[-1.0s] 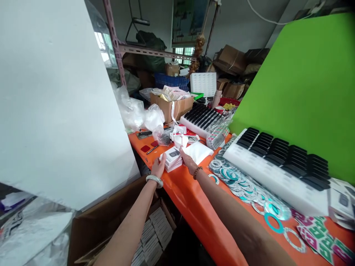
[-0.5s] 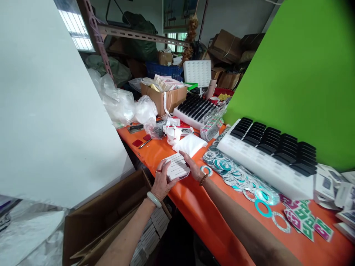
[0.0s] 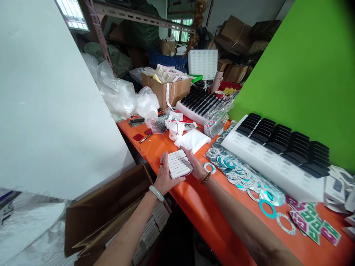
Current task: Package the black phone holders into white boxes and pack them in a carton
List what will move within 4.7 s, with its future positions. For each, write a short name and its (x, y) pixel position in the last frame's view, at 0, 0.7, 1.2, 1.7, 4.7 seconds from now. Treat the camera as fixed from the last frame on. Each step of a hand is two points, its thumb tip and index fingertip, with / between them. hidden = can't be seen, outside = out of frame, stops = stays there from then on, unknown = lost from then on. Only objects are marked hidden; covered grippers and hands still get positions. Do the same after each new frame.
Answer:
stack of small white boxes: (179, 164) (152, 197) (131, 240) (132, 224) (148, 224)
left hand: (184, 178)/(167, 151) (157, 218)/(133, 180) unknown
right hand: (191, 150)/(180, 147) (162, 203)/(147, 179) (138, 242)/(126, 228) (135, 227)/(130, 223) (166, 213)/(164, 209)

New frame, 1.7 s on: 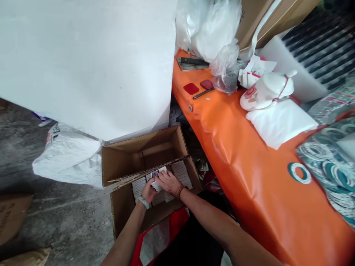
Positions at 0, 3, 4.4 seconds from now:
stack of small white boxes: (158, 180) (170, 183) hidden
left hand: (157, 178)/(157, 178) (176, 177)/(175, 170) (261, 196)/(243, 170)
right hand: (160, 183)/(155, 178) (204, 193)/(200, 186) outside

